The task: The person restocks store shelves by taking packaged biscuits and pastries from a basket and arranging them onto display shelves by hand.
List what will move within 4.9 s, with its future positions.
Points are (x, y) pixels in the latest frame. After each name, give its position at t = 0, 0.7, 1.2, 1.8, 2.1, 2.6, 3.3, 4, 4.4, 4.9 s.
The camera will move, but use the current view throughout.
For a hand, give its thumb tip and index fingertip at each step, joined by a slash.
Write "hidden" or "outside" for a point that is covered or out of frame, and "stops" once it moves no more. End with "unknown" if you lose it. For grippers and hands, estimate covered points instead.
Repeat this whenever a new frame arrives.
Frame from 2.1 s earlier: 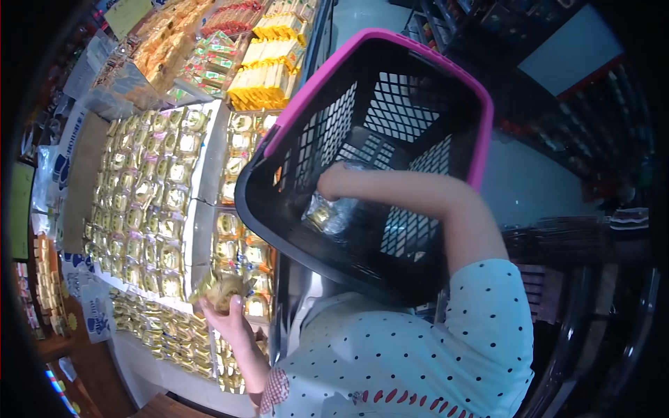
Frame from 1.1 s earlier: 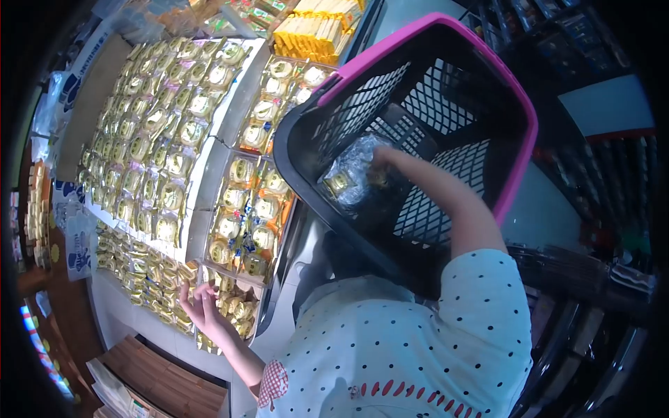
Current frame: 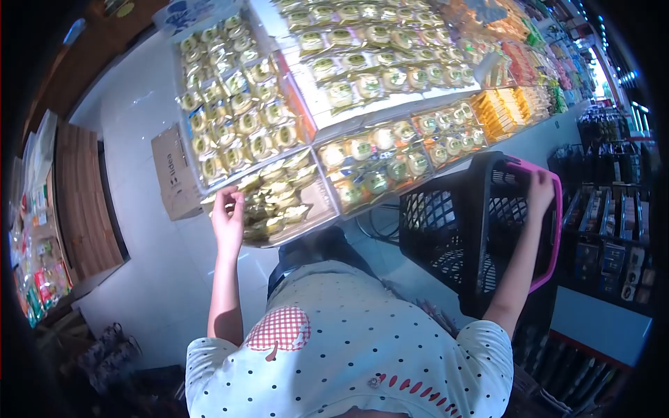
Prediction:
bunch of gold-wrapped pastries: hidden (272, 224) (272, 224) (278, 218) (286, 211) (337, 210) (560, 280) (448, 209) (451, 205) hidden
bunch of gold-wrapped pastries: hidden hidden hidden (253, 221) (262, 224) (270, 215) (405, 174) (410, 179) (413, 184) (497, 207)
left hand: (241, 197)/(236, 190) (255, 238)/(247, 222) (265, 237)/(258, 211) (270, 233)/(263, 206) (270, 239)/(269, 210) (276, 229)/(271, 201) (401, 193)/(401, 137) (430, 193)/(405, 145) (431, 196)/(406, 154) (509, 231)/(496, 174)
right hand: (536, 171)/(539, 171) (284, 211)/(278, 203) (290, 217)/(281, 203) (296, 215)/(287, 198) (300, 221)/(308, 191) (348, 213)/(350, 189) (544, 285)/(558, 268) (437, 212)/(445, 200) (438, 207)/(450, 203) (502, 222)/(502, 213)

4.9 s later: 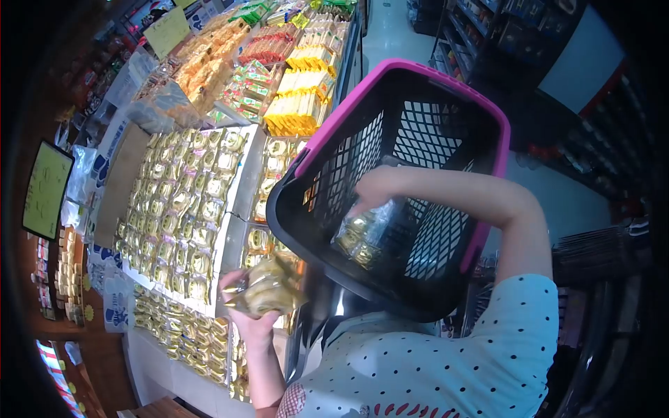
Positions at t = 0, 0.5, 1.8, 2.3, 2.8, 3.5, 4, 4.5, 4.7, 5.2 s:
bunch of gold-wrapped pastries: (267, 289) (340, 277) (378, 237) hidden hidden hidden hidden hidden hidden hidden
gold-wrapped pastry: hidden hidden hidden hidden hidden (257, 394) (257, 395) outside outside outside
left hand: (276, 312)/(238, 269) (365, 308)/(295, 250) (341, 275)/(316, 246) (309, 307)/(281, 288) (255, 392)/(240, 391) (259, 414)/(248, 413) (262, 415)/(251, 414) outside outside outside
right hand: (355, 219)/(358, 199) (357, 310)/(334, 247) (379, 241)/(384, 235) (366, 204)/(372, 193) (266, 176)/(281, 139) (253, 385)/(245, 383) (251, 385)/(244, 382) outside/(254, 415) outside/(254, 413) (267, 397)/(248, 395)

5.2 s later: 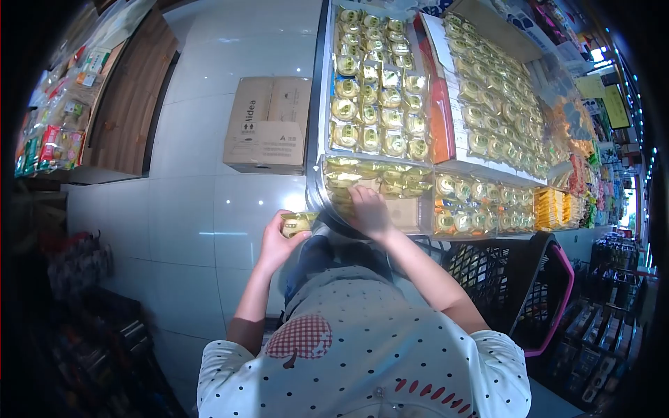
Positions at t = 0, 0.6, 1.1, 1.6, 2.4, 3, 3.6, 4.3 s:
gold-wrapped pastry: (298, 223) (316, 214) (436, 228) (549, 275) (487, 240) (526, 266) (545, 285) hidden
bunch of gold-wrapped pastries: (344, 201) (368, 206) (456, 237) (571, 305) (475, 262) hidden hidden hidden
left hand: (308, 232)/(296, 219) (326, 225)/(318, 209) (441, 233)/(444, 214) (554, 279)/(556, 258) (504, 241)/(489, 223) (527, 277)/(530, 251) (543, 269)/(549, 246) (473, 226)/(471, 219)
right hand: (352, 218)/(351, 192) (373, 225)/(374, 197) (454, 254)/(463, 228) (565, 313)/(572, 303) (472, 260)/(475, 254) (532, 273)/(532, 276) (545, 290)/(544, 286) (458, 275)/(461, 275)

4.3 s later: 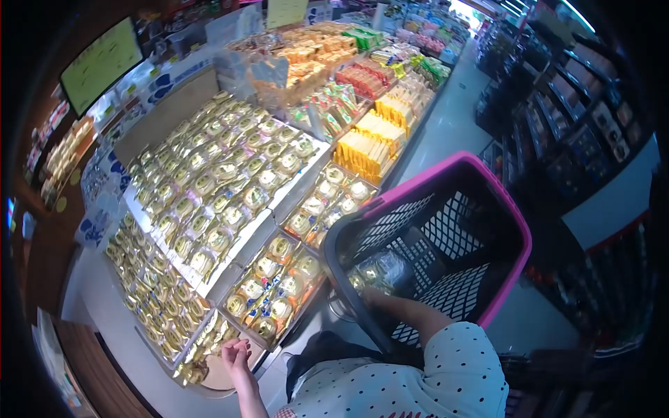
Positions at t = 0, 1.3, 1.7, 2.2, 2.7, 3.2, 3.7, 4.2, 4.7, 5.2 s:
bunch of gold-wrapped pastries: (175, 383) (175, 383) (179, 385) (178, 397) (191, 406) (193, 409) (181, 393) (271, 352) (292, 321) (279, 317)
gold-wrapped pastry: hidden hidden hidden (171, 375) (171, 375) (188, 367) (181, 372) (383, 357) (406, 268) (367, 275)
left hand: (241, 346)/(237, 341) (187, 400)/(178, 398) (191, 411)/(184, 409) (183, 411)/(167, 395) (189, 412)/(183, 392) (185, 417)/(185, 403) (167, 401)/(173, 385) (243, 354)/(264, 334) (271, 318)/(287, 305) (266, 318)/(270, 306)
right hand: (363, 308)/(367, 303) (177, 383)/(166, 373) (187, 388)/(176, 384) (187, 405)/(171, 384) (188, 405)/(188, 392) (195, 361)/(188, 356) (194, 377)/(195, 357) (385, 357)/(410, 329) (404, 270)/(407, 263) (363, 284)/(365, 278)

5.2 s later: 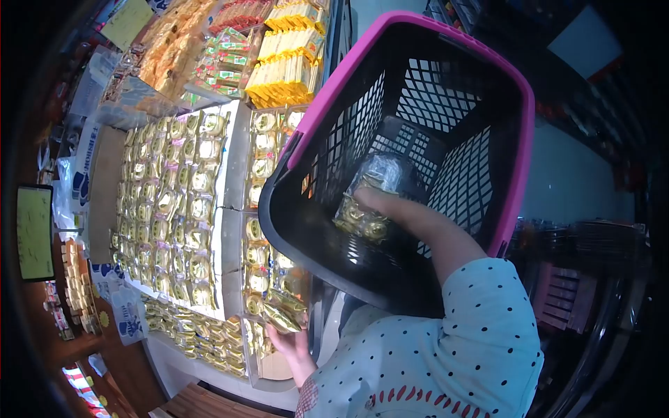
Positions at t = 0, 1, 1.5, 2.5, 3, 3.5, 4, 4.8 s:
bunch of gold-wrapped pastries: (282, 310) (289, 345) (258, 318) (255, 318) (292, 349) (383, 182) (363, 214) hidden
left hand: (267, 324)/(270, 303) (284, 371)/(255, 311) (250, 333)/(234, 313) (248, 331)/(236, 317) (303, 353)/(261, 325) (259, 359)/(245, 350) (268, 378)/(261, 373) (257, 394)/(253, 391)
right hand: (360, 210)/(359, 202) (321, 363)/(306, 321) (328, 223)/(324, 187) (380, 205)/(380, 196) (315, 362)/(303, 323) (388, 191)/(389, 172) (370, 230)/(369, 221) (253, 218)/(261, 196)

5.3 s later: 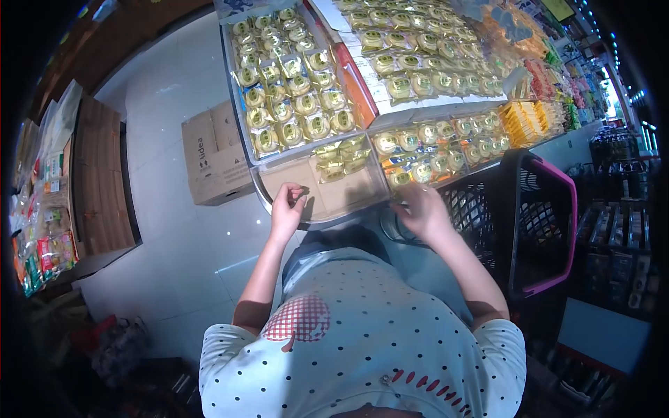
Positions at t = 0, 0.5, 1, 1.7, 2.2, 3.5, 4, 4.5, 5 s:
bunch of gold-wrapped pastries: (329, 163) (329, 163) (325, 167) (297, 183) (294, 214) (292, 206) (289, 212) (300, 205) (301, 194)
left hand: (303, 198)/(299, 188) (288, 223)/(282, 215) (285, 223)/(280, 215) (290, 222)/(270, 201) (309, 236)/(276, 190) (307, 227)/(283, 195) (307, 231)/(285, 202) (325, 227)/(302, 195) (314, 207)/(305, 181)
right hand: (399, 205)/(401, 192) (335, 166)/(328, 157) (332, 169)/(321, 161) (308, 193)/(297, 181) (297, 235)/(288, 210) (363, 166)/(353, 155) (362, 173)/(355, 163) (357, 173)/(353, 163) (362, 176)/(359, 166)

